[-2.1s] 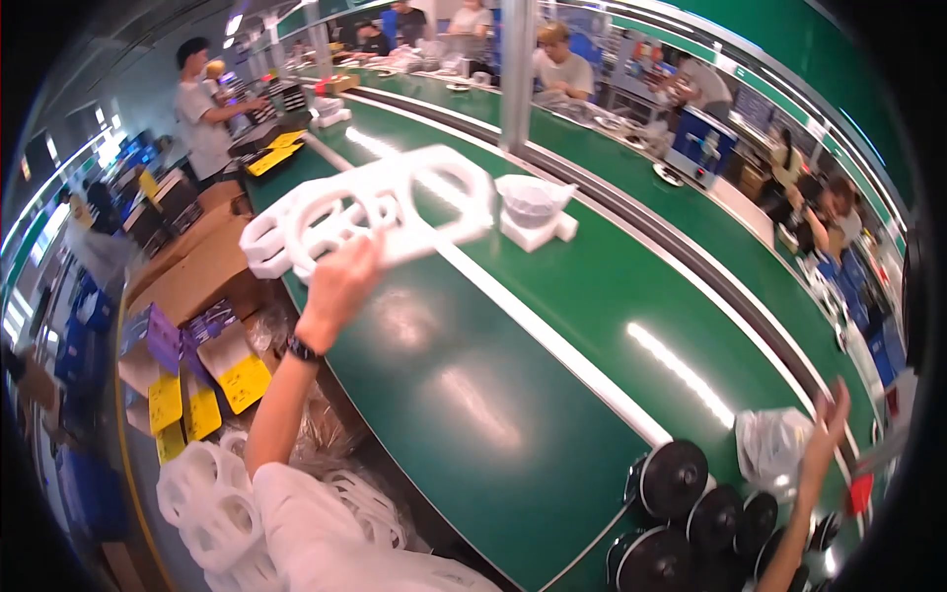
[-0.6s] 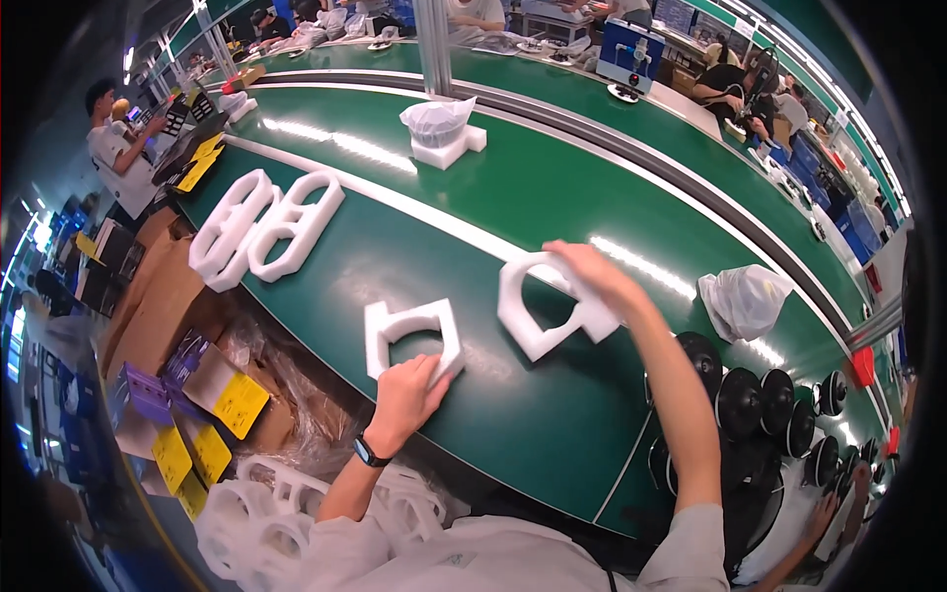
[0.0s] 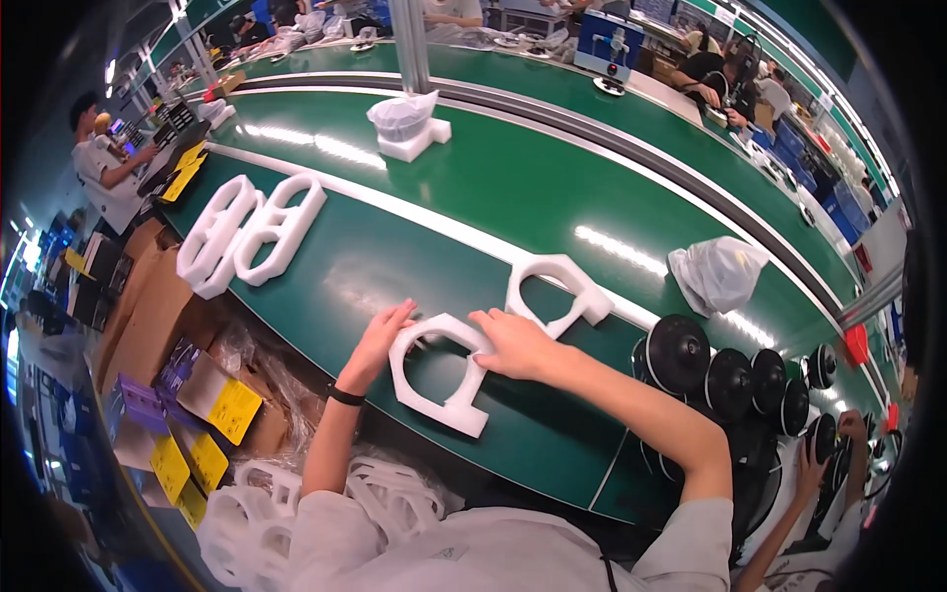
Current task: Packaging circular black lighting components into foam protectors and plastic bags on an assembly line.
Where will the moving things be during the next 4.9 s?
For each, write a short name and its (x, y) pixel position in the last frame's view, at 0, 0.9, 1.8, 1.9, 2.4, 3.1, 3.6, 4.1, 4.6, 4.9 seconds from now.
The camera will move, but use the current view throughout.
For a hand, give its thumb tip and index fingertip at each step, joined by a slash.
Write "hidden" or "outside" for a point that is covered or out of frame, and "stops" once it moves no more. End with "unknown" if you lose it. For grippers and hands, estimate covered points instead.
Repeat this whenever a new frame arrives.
white foam ring protector: (441, 371) (522, 365) stops
component in white plastic bag: (718, 274) (718, 274) (788, 254) (795, 267) (794, 351) (776, 375) (816, 405) (775, 375) (794, 397) (780, 416)
left hand: (411, 311)/(424, 319) (589, 338)/(602, 292) (747, 184)/(733, 202) (756, 190)/(740, 209) (740, 309)/(746, 308) (747, 289)/(754, 287) (852, 318)/(846, 309) (740, 342)/(750, 303) (806, 385)/(810, 353) (795, 381)/(809, 372)
right hand: (476, 359)/(473, 319) (712, 266)/(738, 252) (817, 271)/(796, 231) (819, 283)/(800, 246) (807, 351)/(791, 309) (793, 373)/(767, 339) (802, 391)/(776, 351) (775, 399)/(754, 366) (775, 398)/(742, 358) (774, 409)/(746, 374)

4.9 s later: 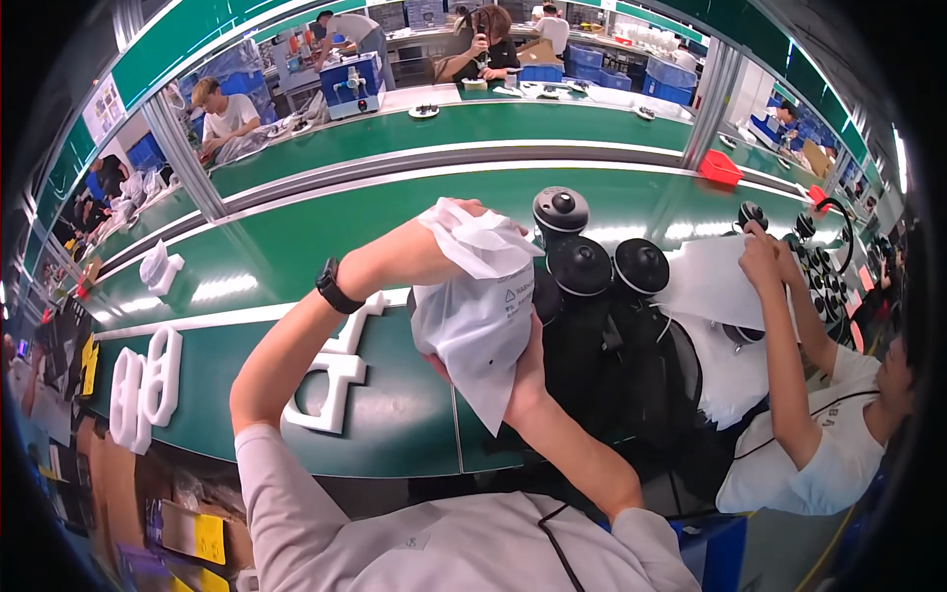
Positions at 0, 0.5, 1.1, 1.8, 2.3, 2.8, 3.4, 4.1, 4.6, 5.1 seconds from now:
white foam ring protector: (352, 315) (352, 315) (352, 315) (352, 315) (352, 315) (352, 315) (351, 331) (321, 326) (336, 307) (302, 279)
component in white plastic bag: (476, 308) (519, 319) (533, 308) (666, 309) (559, 295) (461, 318) (312, 294) (316, 295) (316, 296) (283, 273)
left hand: (493, 262)/(517, 240) (564, 268)/(574, 244) (556, 221)/(560, 238) (612, 120)/(626, 136) (594, 183)/(637, 157) (467, 238)/(491, 191) (308, 295)/(314, 301) (333, 330)/(313, 300) (336, 338)/(290, 285) (298, 310)/(276, 275)
right hand: (533, 299)/(470, 290) (566, 322)/(499, 310) (581, 312)/(508, 297) (638, 338)/(666, 274) (595, 362)/(543, 290) (562, 286)/(503, 252) (312, 307)/(323, 243) (334, 309)/(311, 258) (320, 323)/(321, 263) (280, 289)/(304, 238)

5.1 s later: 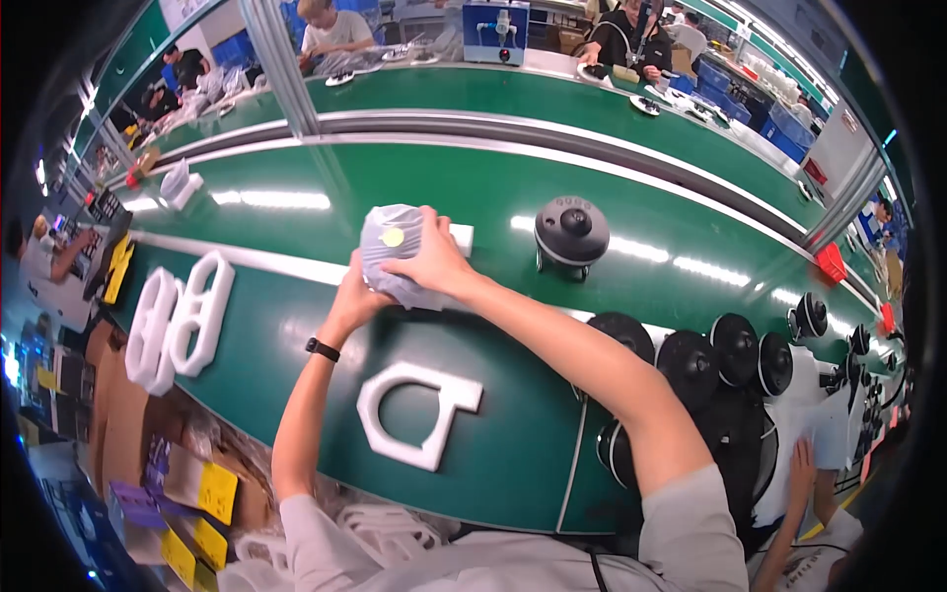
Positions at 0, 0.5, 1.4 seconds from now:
white foam ring protector: (426, 268) (402, 217) (402, 217)
component in white plastic bag: (400, 252) (383, 199) (383, 199)
round black lighting component: (571, 234) (571, 234) (646, 203)
left hand: (401, 295)/(381, 241) (367, 257)/(346, 225) (604, 186)/(607, 181)
right hand: (387, 268)/(432, 206) (458, 210)/(469, 165) (675, 187)/(656, 188)

